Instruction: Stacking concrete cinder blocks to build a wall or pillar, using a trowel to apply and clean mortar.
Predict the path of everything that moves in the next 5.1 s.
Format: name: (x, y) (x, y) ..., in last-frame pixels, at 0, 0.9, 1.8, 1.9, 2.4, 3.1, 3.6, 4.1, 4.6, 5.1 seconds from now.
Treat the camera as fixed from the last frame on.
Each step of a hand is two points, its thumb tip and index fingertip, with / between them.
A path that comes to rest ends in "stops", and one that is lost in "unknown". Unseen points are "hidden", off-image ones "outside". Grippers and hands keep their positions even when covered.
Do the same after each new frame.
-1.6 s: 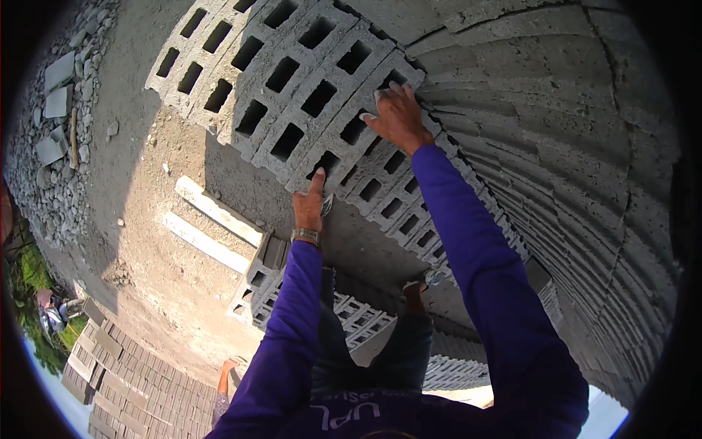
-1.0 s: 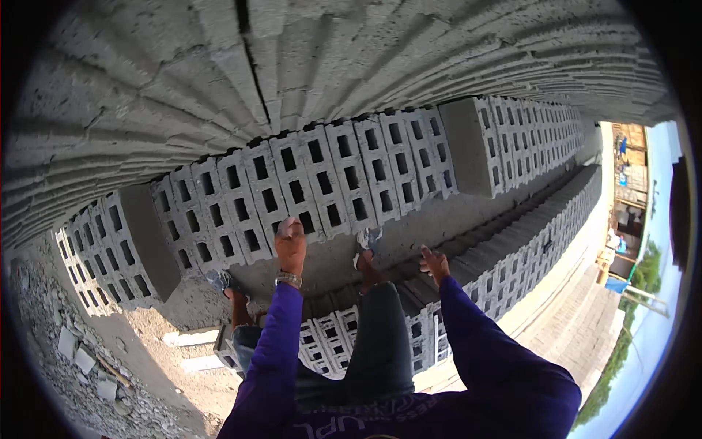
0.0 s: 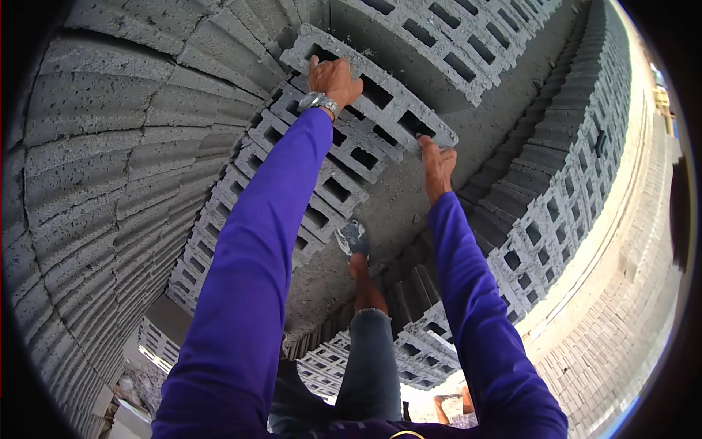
gray three-hole cinder block: (375, 92) (217, 340) (205, 338) (207, 337) (201, 346) (182, 337) stops
gray three-hole cinder block: (420, 33) (420, 33) (420, 33) (420, 33) (420, 33) (420, 33) (420, 33) (420, 33) (415, 32) (395, 56)
left hand: (355, 82)/(342, 78) (231, 341)/(243, 348) (242, 348)/(248, 344) (249, 347)/(253, 344) (239, 356)/(244, 353) (213, 345)/(223, 347) (249, 355)/(255, 353) (317, 149)/(311, 139) (404, 25)/(381, 2) (376, 54)/(360, 47)
right hand: (425, 140)/(433, 154) (201, 310)/(200, 297) (201, 327)/(192, 320) (202, 327)/(196, 321) (199, 333)/(192, 327) (177, 321)/(172, 315) (308, 271)/(316, 262) (483, 119)/(476, 133) (461, 80)/(463, 98) (440, 115)/(445, 135)

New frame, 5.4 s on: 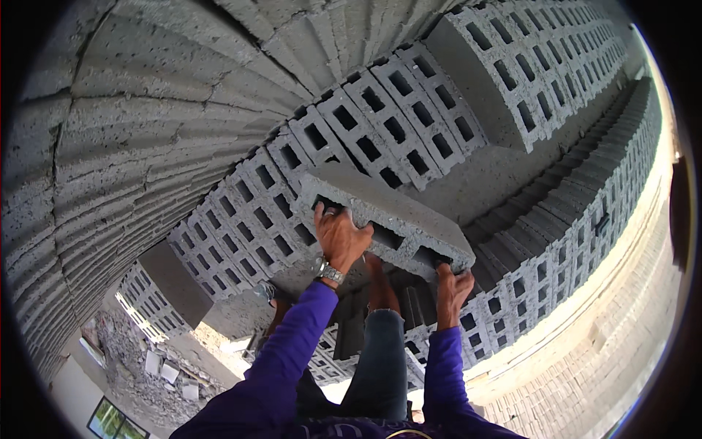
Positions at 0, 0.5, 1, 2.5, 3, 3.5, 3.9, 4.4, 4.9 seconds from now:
gray three-hole cinder block: (386, 230) (234, 313) (196, 300) (178, 290) (177, 282) (168, 291) (172, 283) (196, 301) (173, 282)
left hand: (365, 224)/(348, 220) (243, 317)/(249, 327) (210, 305)/(225, 310) (204, 312)/(210, 309) (210, 303)/(218, 303) (199, 304)/(205, 306) (202, 303)/(213, 306) (233, 321)/(237, 319) (210, 303)/(220, 306)
right hand: (445, 260)/(449, 266) (244, 278)/(252, 262) (173, 270)/(168, 258) (175, 275)/(170, 269) (173, 270)/(166, 262) (169, 277)/(157, 268) (170, 267)/(162, 257) (191, 285)/(183, 279) (171, 269)/(164, 260)

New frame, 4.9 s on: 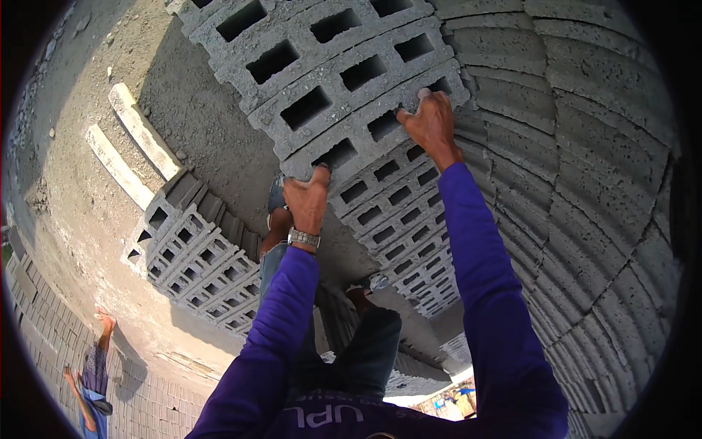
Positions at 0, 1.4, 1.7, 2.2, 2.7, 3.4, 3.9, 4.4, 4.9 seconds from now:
gray three-hole cinder block: (386, 124) (405, 140) stops
left hand: (316, 172)/(308, 186) (400, 287)/(400, 283) (407, 300)/(404, 290) (428, 141)/(430, 118) (301, 206)/(291, 186) (443, 185)/(442, 163) (422, 223)/(431, 206) (324, 208)/(311, 188) (439, 274)/(449, 262)
right hand: (398, 113)/(416, 104) (424, 335)/(416, 331) (419, 342)/(411, 340) (377, 302)/(377, 293) (365, 292)/(360, 286) (385, 298)/(377, 292) (385, 299)/(378, 293) (388, 301)/(382, 295) (428, 310)/(417, 303)

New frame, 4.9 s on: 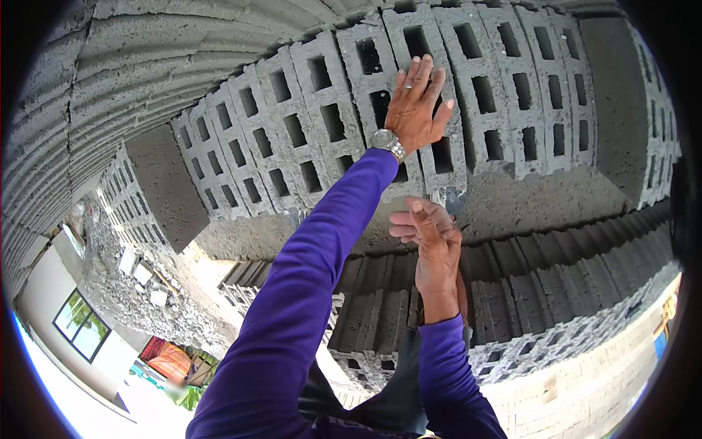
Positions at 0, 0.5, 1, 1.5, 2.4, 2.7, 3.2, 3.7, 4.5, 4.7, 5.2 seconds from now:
gray three-hole cinder block: (654, 119) (654, 119) (654, 119) (654, 119) (661, 122) (659, 136) (648, 136) (351, 314) (143, 238) (146, 239) (160, 226)
left hand: (437, 95)/(422, 62) (409, 80)/(398, 46) (444, 83)/(433, 47) (518, 173)/(530, 143) (547, 143)/(537, 125) (634, 107)/(633, 74) (605, 97)/(604, 94) (343, 259)/(323, 265) (184, 261)/(194, 257) (198, 270)/(210, 267) (214, 258)/(213, 250)
right hand: (421, 204)/(409, 203) (454, 190)/(432, 187) (459, 186)/(436, 185) (521, 191)/(497, 184) (627, 174)/(613, 188) (590, 183)/(569, 201) (586, 202)/(571, 219) (468, 272)/(487, 274) (152, 174)/(145, 158) (167, 207)/(157, 186) (180, 199)/(176, 183)

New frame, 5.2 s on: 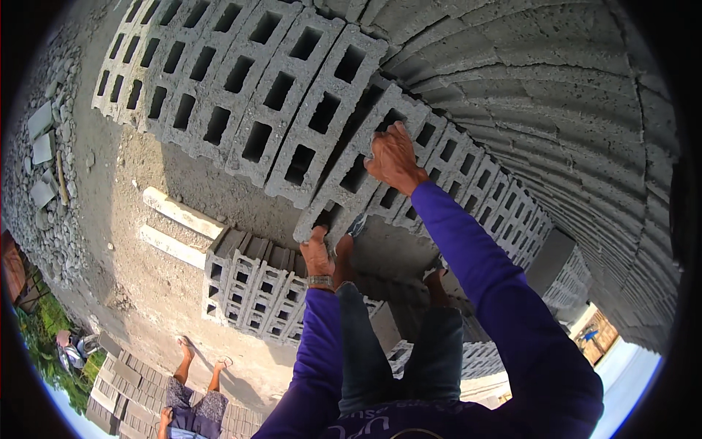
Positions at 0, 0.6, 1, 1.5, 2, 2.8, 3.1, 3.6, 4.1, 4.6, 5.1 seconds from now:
gray three-hole cinder block: (356, 172) (362, 136) (378, 136) (408, 150) (444, 169) stops
gray three-hole cinder block: (492, 222) (492, 222) (492, 222) (492, 222) (492, 222) (492, 222) (500, 223) (516, 240) (548, 282) stops
gray three-hole cinder block: (504, 230) (504, 230) (504, 230) (504, 230) (504, 230) (504, 230) (504, 230) (504, 230) (506, 228) (506, 226) (524, 243)
left hand: (328, 232)/(320, 220) (331, 196)/(330, 196) (315, 189)/(319, 191) (303, 182)/(299, 177) (303, 187)/(297, 186) (492, 252)/(496, 246) (488, 241)/(496, 227) (485, 237)/(487, 230) (503, 252)/(508, 239) (498, 243)/(500, 234) (512, 253)/(517, 242)
right hand: (368, 159)/(380, 144) (373, 119)/(381, 108) (362, 112)/(364, 105) (394, 275)/(398, 266) (428, 270)/(428, 264) (500, 278)/(495, 273) (503, 285)/(500, 279) (505, 281)/(502, 276) (506, 277)/(501, 271) unknown

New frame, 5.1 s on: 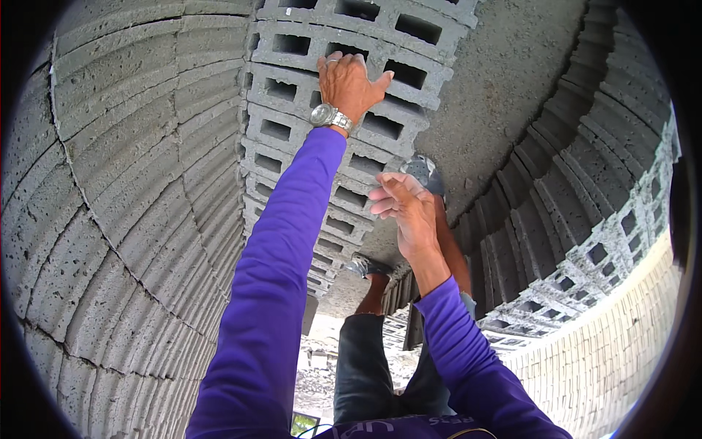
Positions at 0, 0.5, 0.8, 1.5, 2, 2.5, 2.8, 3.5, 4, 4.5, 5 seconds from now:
gray three-hole cinder block: hidden hidden hidden hidden hidden hidden hidden hidden outside (456, 7) (350, 296)
gray three-hole cinder block: (347, 55) (332, 103) stops
gray three-hole cinder block: (358, 9) (345, 61) stops
gray three-hole cinder block: (366, 10) (366, 10) (366, 10) (366, 10) (359, 31) (365, 22) (351, 16) stops
left hand: (387, 73)/(358, 59) (387, 76)/(362, 72) (390, 108)/(370, 88) (399, 80)/(378, 66) (399, 42)/(380, 42) (403, 23)/(378, 28) outside outside outside (438, 19)/(401, 34) (364, 289)/(372, 297)
right hand: (389, 178)/(380, 180) (402, 173)/(392, 174) (394, 188)/(388, 191) (426, 118)/(425, 124) (423, 106)/(414, 115) (429, 91)/(423, 102) (429, 92)/(422, 105) (527, 69)/(512, 84) outside (584, 47)/(584, 55) (373, 231)/(384, 200)

